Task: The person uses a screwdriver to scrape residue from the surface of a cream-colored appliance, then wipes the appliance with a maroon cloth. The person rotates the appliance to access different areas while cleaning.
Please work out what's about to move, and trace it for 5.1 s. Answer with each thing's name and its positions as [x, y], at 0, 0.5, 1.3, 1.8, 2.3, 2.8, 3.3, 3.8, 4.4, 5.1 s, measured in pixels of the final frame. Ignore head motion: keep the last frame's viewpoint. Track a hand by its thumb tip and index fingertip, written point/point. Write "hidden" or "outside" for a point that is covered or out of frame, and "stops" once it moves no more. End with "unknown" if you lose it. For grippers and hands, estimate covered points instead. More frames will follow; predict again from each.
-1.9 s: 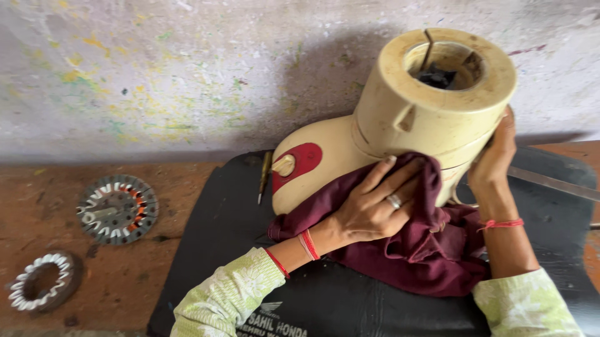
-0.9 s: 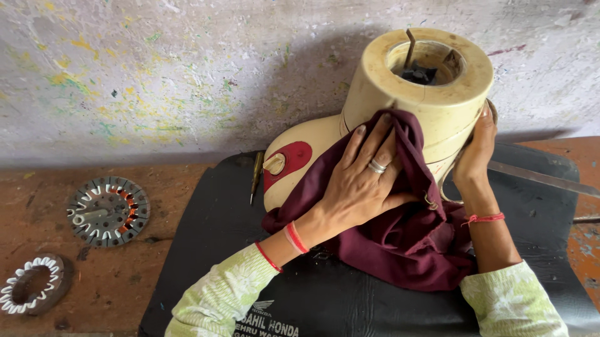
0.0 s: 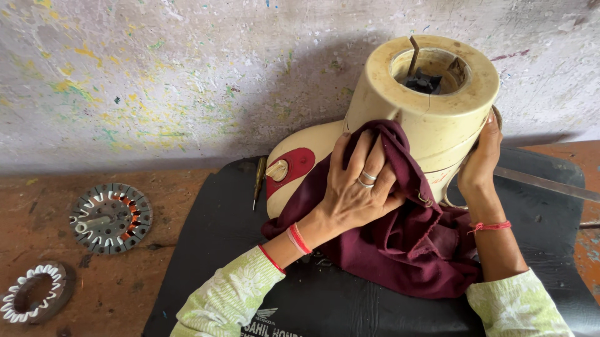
maroon cloth: [394, 229] [392, 230] [397, 233] [400, 236] [397, 242] [392, 241] [380, 237] [381, 238] stops
left hand: [407, 189]/[396, 155] [403, 186]/[394, 166] [403, 185]/[399, 164] [392, 194]/[400, 163] [392, 193]/[392, 164] [398, 187]/[394, 160] [389, 174]/[381, 162] [373, 168]/[371, 166] [356, 164]/[367, 155] [381, 166]/[387, 158]
right hand: [494, 116]/[478, 98] [492, 116]/[481, 100] [492, 116]/[475, 98] [492, 116]/[475, 97] [508, 135]/[507, 106] [477, 162]/[499, 119] [482, 157]/[491, 114] [486, 155]/[487, 116] stops

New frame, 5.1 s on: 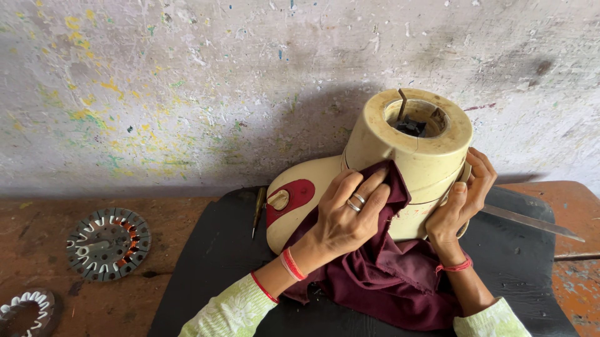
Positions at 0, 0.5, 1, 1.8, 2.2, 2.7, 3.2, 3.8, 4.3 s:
maroon cloth: [375, 262] [372, 260] [374, 261] [370, 263] [368, 255] [370, 245] [365, 249] [364, 262] [381, 273]
left hand: [376, 193]/[381, 186] [375, 187]/[376, 185] [388, 203]/[389, 202] [375, 194]/[381, 186] [362, 187]/[357, 146] [380, 181]/[369, 132] [353, 165]/[346, 136] [347, 186]/[340, 188] [355, 213]/[360, 194]

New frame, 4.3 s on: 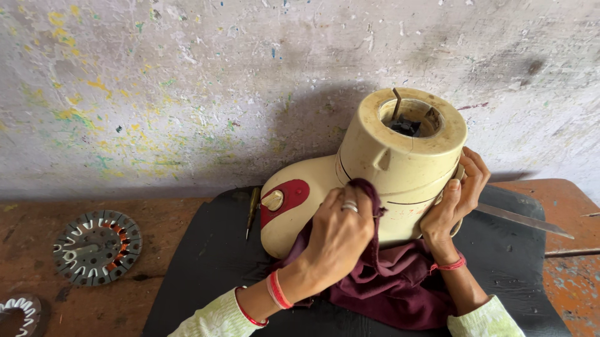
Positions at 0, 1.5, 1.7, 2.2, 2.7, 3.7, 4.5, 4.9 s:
maroon cloth: [377, 271] [355, 255] [348, 246] [350, 250] [353, 252] [365, 246] [398, 251] [397, 252]
left hand: [351, 212]/[356, 193] [327, 174]/[331, 176] [314, 159]/[305, 157] [334, 191]/[313, 186] [364, 222]/[327, 166] [397, 222]/[376, 150] [450, 192]/[457, 170] [477, 170]/[461, 163]
right hand: [459, 180]/[456, 153] [459, 180]/[458, 153] [460, 178]/[459, 151] [459, 178]/[457, 152] [468, 185]/[459, 156] [488, 171]/[473, 150] [443, 183]/[476, 165] [413, 200]/[434, 178]

